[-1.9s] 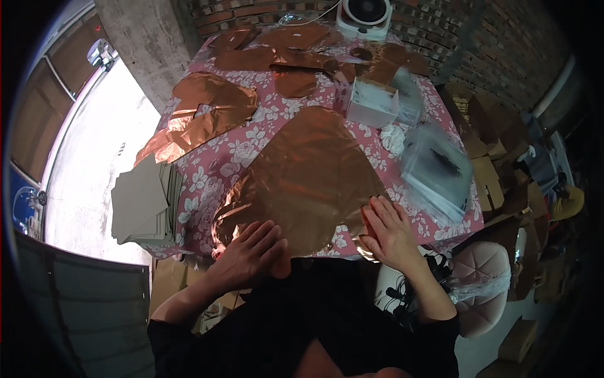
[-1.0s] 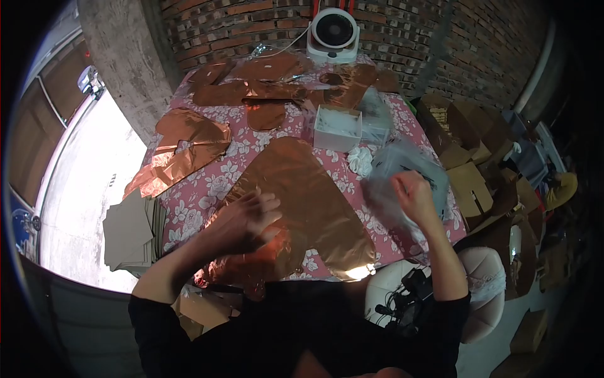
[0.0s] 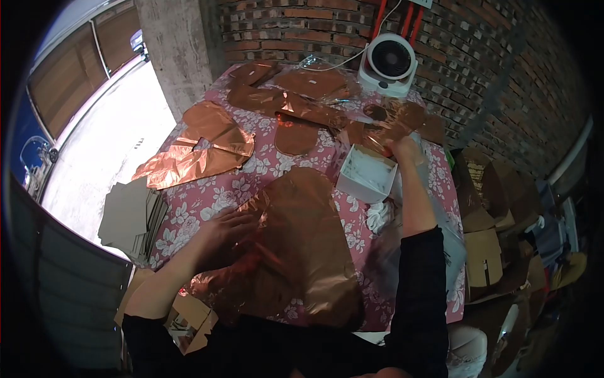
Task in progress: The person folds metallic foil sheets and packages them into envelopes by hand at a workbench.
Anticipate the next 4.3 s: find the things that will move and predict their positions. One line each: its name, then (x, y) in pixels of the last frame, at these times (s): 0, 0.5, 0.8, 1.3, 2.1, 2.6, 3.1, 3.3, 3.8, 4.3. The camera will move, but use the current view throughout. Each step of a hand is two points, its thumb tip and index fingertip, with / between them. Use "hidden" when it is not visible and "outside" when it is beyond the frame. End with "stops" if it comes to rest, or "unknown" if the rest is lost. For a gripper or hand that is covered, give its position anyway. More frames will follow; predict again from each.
smaller copper foil cutout: (389, 126) (387, 126) (383, 129) (384, 118) (399, 119) (404, 134) (318, 251) (287, 282) (264, 260) (254, 258)
left hand: (250, 246)/(257, 230) (227, 236)/(233, 223) (216, 239)/(222, 221) (210, 243)/(215, 227) (211, 247)/(216, 233) (262, 215)/(273, 221) (272, 229)/(312, 215) (248, 295)/(305, 240) (231, 263)/(245, 256) (221, 249)/(219, 251)
right hand: (389, 142)/(402, 145) (397, 137)/(400, 140) (403, 135)/(405, 136) (419, 107)/(421, 112) (429, 93)/(426, 92) (433, 92)/(428, 103) (404, 245)/(391, 253) (376, 276)/(363, 285) (319, 259)/(315, 256) (336, 264)/(330, 262)

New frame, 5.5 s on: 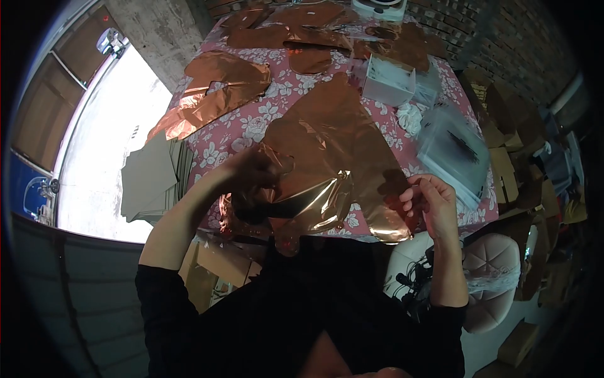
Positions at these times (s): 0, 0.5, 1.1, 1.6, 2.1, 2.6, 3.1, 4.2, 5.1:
smaller copper foil cutout: (310, 163) (308, 163) (306, 159) (307, 162) (303, 162) (290, 171) (285, 174) (292, 167) (298, 155)
left hand: (274, 181)/(271, 183) (272, 183)/(265, 183) (271, 186)/(269, 182) (269, 183)/(266, 183) (271, 183)/(265, 185) (243, 177)/(236, 172) (238, 229)/(252, 239) (259, 221)/(255, 214) (284, 232)/(278, 188)

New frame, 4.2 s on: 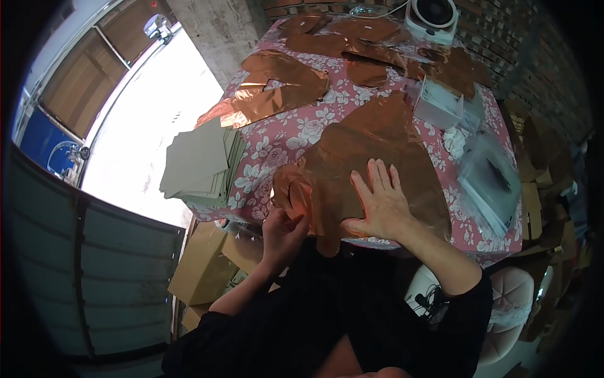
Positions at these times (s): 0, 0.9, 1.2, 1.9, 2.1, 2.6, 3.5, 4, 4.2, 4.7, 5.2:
smaller copper foil cutout: (344, 172) (352, 161) (354, 160) (356, 157) stops
left hand: (306, 218)/(303, 211) (329, 232)/(330, 190) (347, 241)/(345, 191) (351, 237)/(343, 188) (356, 238)/(347, 188) unknown
right hand: (346, 224)/(359, 172) (351, 215)/(357, 171) (351, 215)/(357, 172) (351, 220)/(358, 172) (352, 218)/(358, 171) (352, 217)/(358, 170) (356, 206)/(364, 167) unknown

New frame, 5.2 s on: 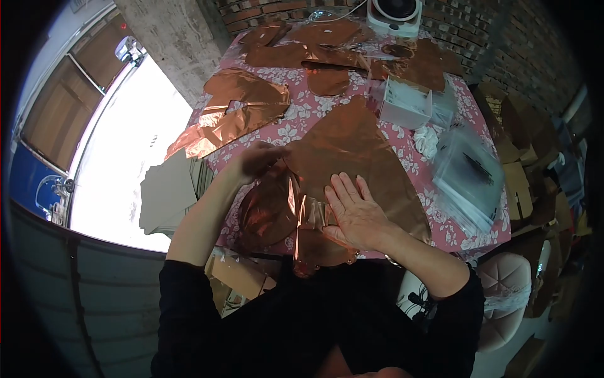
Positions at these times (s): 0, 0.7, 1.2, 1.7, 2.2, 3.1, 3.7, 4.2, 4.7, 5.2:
smaller copper foil cutout: (325, 172) (333, 168) (326, 170) (325, 171) (334, 170) (342, 170) (330, 174) (330, 174) (341, 175) (340, 172)
left hand: (282, 148)/(284, 157) (324, 164)/(319, 156) (268, 163)/(269, 174) (277, 192)/(275, 198) (310, 165)/(316, 154) (348, 173)/(339, 138) (290, 260)/(282, 201) (295, 232)/(290, 197) (318, 249)/(332, 214) (308, 171)/(305, 150)

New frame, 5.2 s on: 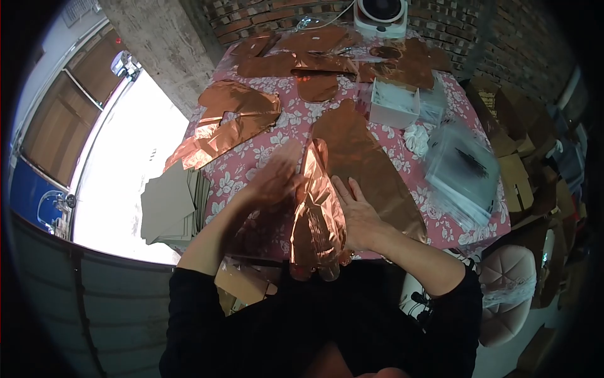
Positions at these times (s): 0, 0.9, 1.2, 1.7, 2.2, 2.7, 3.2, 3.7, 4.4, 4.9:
large A-shaped copper foil sheet: (368, 175) (365, 175) (365, 180) (365, 180) (365, 180) (365, 180) (365, 180) (373, 186) (335, 193) (339, 200)
left hand: (299, 176)/(297, 155) (327, 186)/(325, 153) (329, 190)/(327, 154) (328, 200)/(325, 154) (324, 207)/(325, 154) (324, 203)/(325, 160) (332, 223)/(327, 173) (327, 238)/(331, 175) (319, 219)/(328, 178) (322, 220)/(327, 174)
right hand: (328, 237)/(317, 199) (326, 230)/(317, 196) (327, 237)/(318, 196) (342, 239)/(329, 224) (329, 251)/(319, 234) (321, 278)/(308, 248) (343, 262)/(342, 243) (414, 231)/(424, 229) (313, 239)/(300, 208) (377, 177)/(380, 152)

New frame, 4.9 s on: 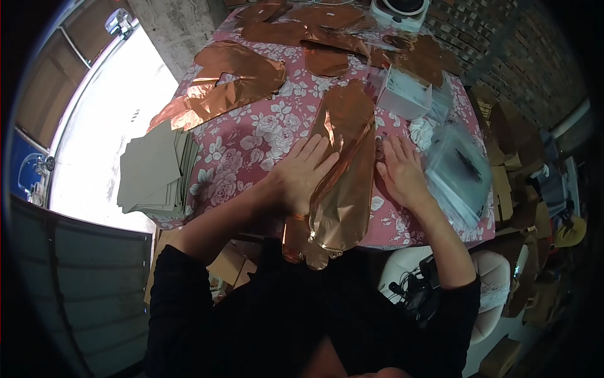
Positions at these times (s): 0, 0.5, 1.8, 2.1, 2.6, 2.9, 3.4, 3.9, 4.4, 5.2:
large A-shaped copper foil sheet: (343, 181) (338, 177) (334, 177) (333, 175) (327, 178) (325, 180) (327, 180) (329, 180) (332, 174) (337, 180)
left hand: (322, 200)/(334, 153) (322, 200)/(335, 156) (320, 193)/(330, 157) (320, 191)/(330, 155) (319, 195)/(330, 158) (314, 197)/(330, 147) (286, 176)/(315, 165) (285, 185)/(310, 174) (295, 193)/(311, 177) (306, 214)/(308, 194)
right hand: (381, 164)/(388, 139) (365, 144)/(371, 120) (345, 207)/(361, 158) (343, 171)/(364, 130) (334, 222)/(340, 172) (332, 228)/(330, 182) unknown

